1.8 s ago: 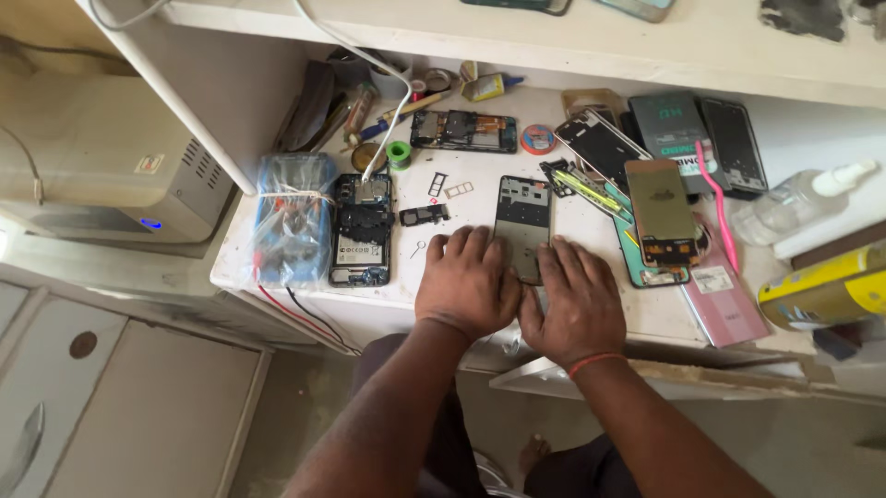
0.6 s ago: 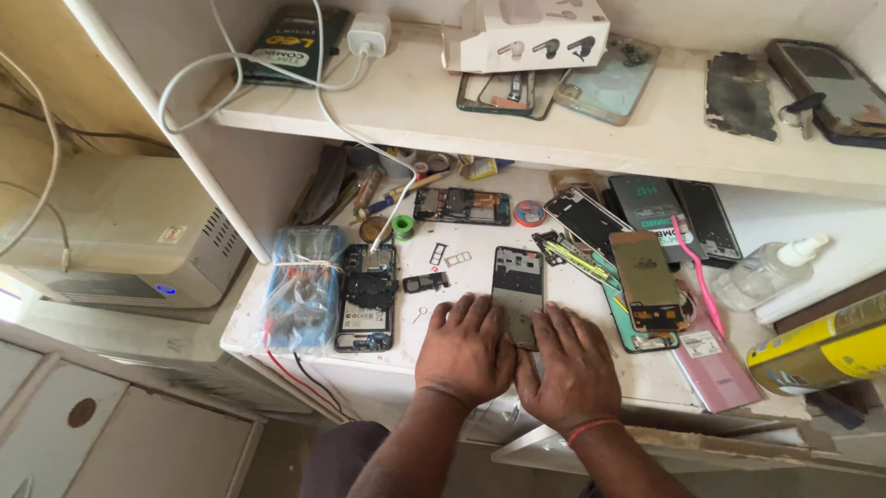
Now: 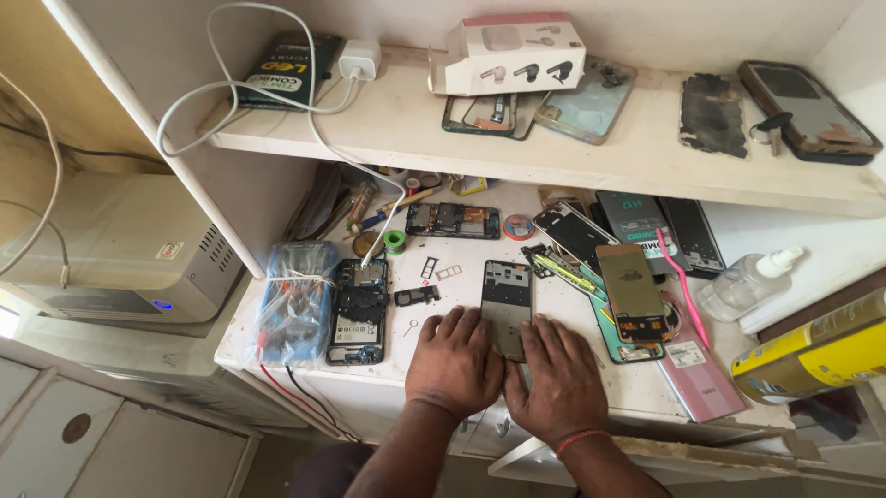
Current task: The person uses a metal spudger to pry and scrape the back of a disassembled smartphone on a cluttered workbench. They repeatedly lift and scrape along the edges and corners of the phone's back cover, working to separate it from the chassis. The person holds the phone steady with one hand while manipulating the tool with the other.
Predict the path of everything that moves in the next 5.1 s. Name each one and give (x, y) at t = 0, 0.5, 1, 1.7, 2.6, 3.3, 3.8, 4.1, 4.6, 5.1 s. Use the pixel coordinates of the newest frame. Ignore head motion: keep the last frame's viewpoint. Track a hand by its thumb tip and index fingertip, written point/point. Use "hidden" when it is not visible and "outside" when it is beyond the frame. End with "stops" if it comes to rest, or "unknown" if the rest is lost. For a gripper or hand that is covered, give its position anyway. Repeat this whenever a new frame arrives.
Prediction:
thin metal prying tool: hidden hidden hidden hidden hidden (570, 273) (547, 287) (547, 284) stops
yellow-green precision screwdriver: (565, 274) (565, 274) (565, 274) (559, 265) (551, 272) (543, 292) stops
left hand: (493, 353)/(486, 323) (496, 340)/(477, 304) (501, 353)/(484, 319) (499, 350)/(479, 337) stops
right hand: (514, 365)/(529, 324) (520, 345)/(538, 316) (559, 304)/(563, 292) (575, 266)/(573, 266) (558, 257)/(547, 254) (554, 255)/(560, 254) (551, 284)/(549, 271) (554, 280)/(546, 273) (555, 271)/(555, 267) (557, 292)/(555, 283)

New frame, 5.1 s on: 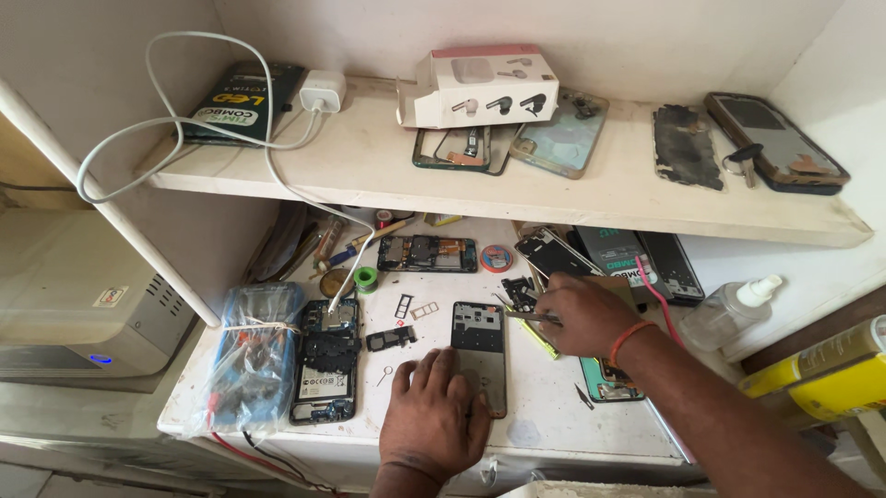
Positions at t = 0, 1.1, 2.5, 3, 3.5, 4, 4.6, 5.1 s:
thin metal prying tool: (537, 317) (570, 446) (562, 483) (556, 483) (555, 478) (545, 449) (531, 382) (527, 368)
left hand: (481, 400)/(458, 385) (476, 416)/(464, 379) (489, 416)/(469, 367) (491, 414)/(471, 372) (491, 416)/(472, 373) (494, 421)/(475, 371) (484, 402)/(478, 370) (479, 395)/(480, 374)
right hand: (544, 328)/(541, 319) (560, 437)/(554, 408) (542, 459)/(547, 445) (539, 455)/(541, 447) (534, 447)/(538, 432) (523, 421)/(528, 406) (509, 361)/(513, 352) (506, 348)/(511, 337)

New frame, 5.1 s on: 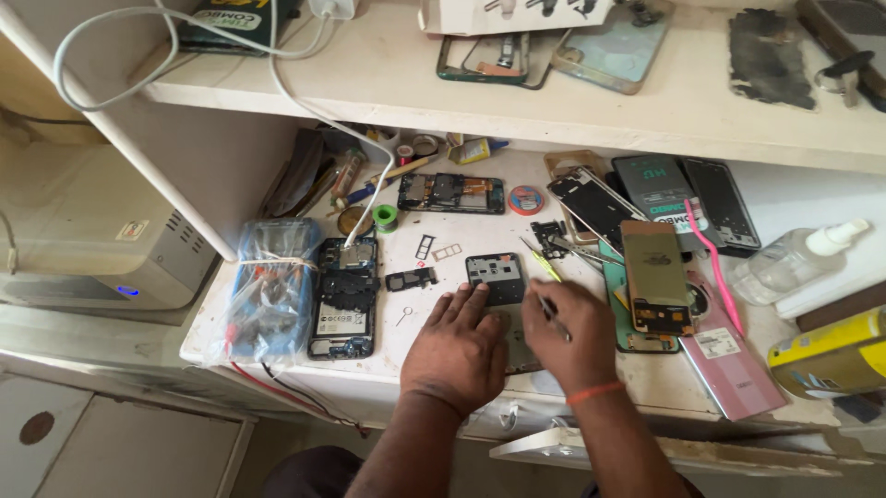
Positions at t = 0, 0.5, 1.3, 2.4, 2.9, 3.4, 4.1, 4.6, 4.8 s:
gray and black smartphone chassis: (503, 304) (506, 307) (501, 297) (498, 304) (497, 304) (501, 309) (541, 243) (525, 283) (511, 301)
thin metal prying tool: (550, 314) (552, 290) (532, 286) (526, 285) (525, 284) (517, 275) (655, 238) (627, 325) (612, 342)
left hand: (497, 339)/(498, 318) (501, 340)/(502, 316) (502, 338)/(501, 313) (500, 338)/(498, 312) (499, 339)/(497, 313) (497, 341)/(491, 304) (533, 360)/(461, 271) (526, 351)/(462, 267) (529, 354)/(469, 273)
right hand: (528, 293)/(534, 281) (528, 271)/(533, 264) (503, 271)/(503, 263) (499, 271)/(501, 261) (496, 272)/(499, 260) (498, 274)/(494, 247) (592, 224)/(599, 201) (568, 304)/(578, 290) (556, 316)/(569, 303)

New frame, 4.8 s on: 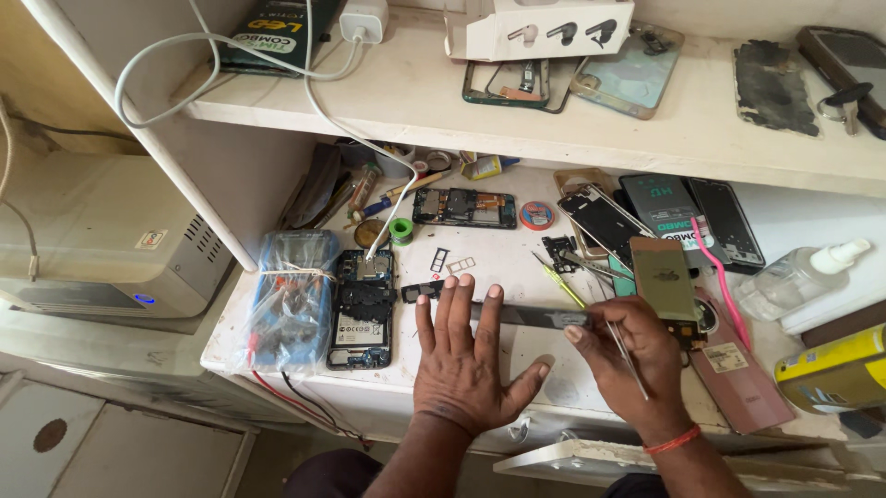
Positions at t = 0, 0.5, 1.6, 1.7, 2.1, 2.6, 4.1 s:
gray and black smartphone chassis: (526, 315) (518, 329) (505, 331) stops
thin metal prying tool: (626, 357) (603, 353) (609, 419) (605, 419) (604, 424) (603, 419) (601, 390)
left hand: (545, 368)/(488, 288) (536, 371)/(523, 321) (540, 431)/(551, 353) (539, 427)/(557, 353) stops
right hand: (570, 331)/(583, 319) (558, 348)/(567, 320) (580, 392)/(593, 378) (581, 392)/(592, 377) (581, 387)/(590, 380) (582, 386)/(589, 381) (576, 359)/(582, 351)

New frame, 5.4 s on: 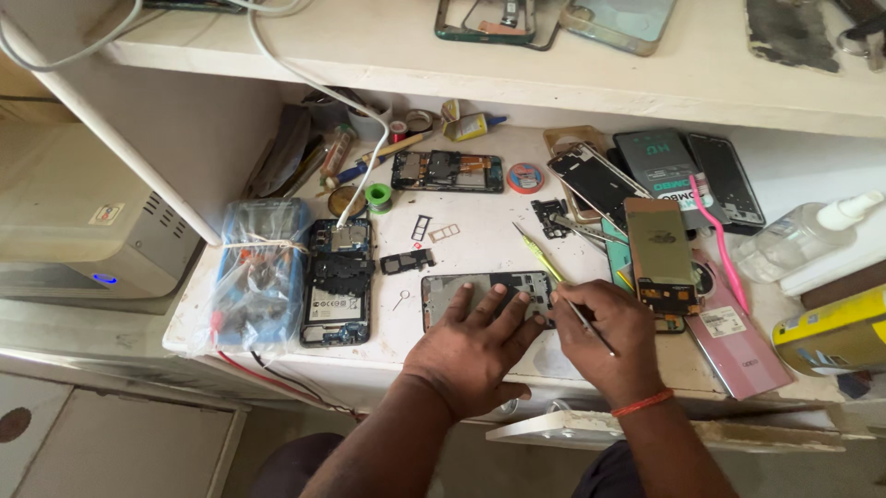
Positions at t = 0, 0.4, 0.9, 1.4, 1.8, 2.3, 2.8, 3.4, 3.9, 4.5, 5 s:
thin metal prying tool: (588, 325) (580, 320) (600, 379) (597, 353) (595, 385) (587, 366) (584, 363) (585, 374) (589, 369) (582, 374) (577, 353)
right hand: (556, 298)/(559, 291) (550, 291)/(554, 286) (568, 342)/(574, 338) (563, 322)/(571, 314) (566, 350)/(575, 345) (562, 335)/(567, 330) (567, 332)/(571, 323) (560, 342)/(568, 335) (561, 329)/(570, 333) (561, 332)/(566, 333) (554, 317)/(558, 316)

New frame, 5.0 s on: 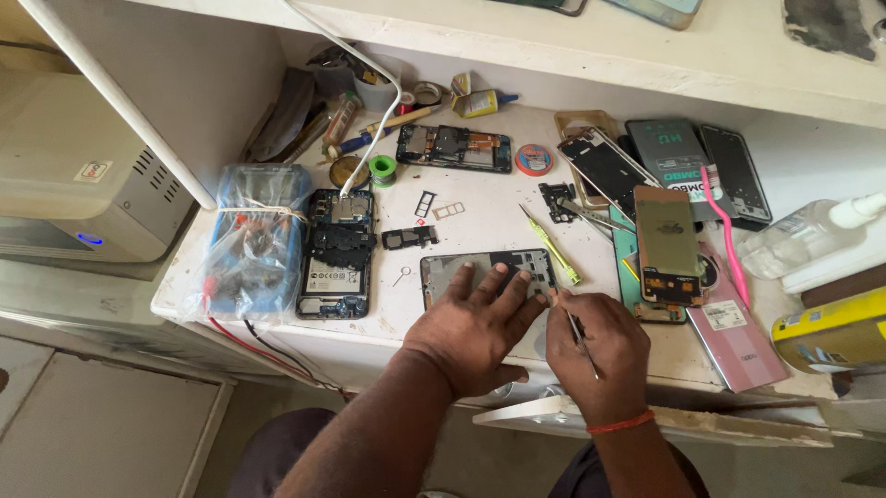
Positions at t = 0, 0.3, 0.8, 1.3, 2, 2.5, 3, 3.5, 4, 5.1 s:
thin metal prying tool: (580, 339) (582, 346) (579, 346) (579, 328) (581, 342) (577, 311) (604, 336) (574, 293) hidden hidden
right hand: (558, 302)/(563, 301) (557, 310)/(563, 309) (558, 309)/(563, 304) (557, 295)/(562, 292) (557, 305)/(562, 302) (554, 279)/(559, 275) (573, 293)/(582, 287) (551, 267)/(558, 263) (564, 262)/(580, 268) (561, 286)/(572, 280)

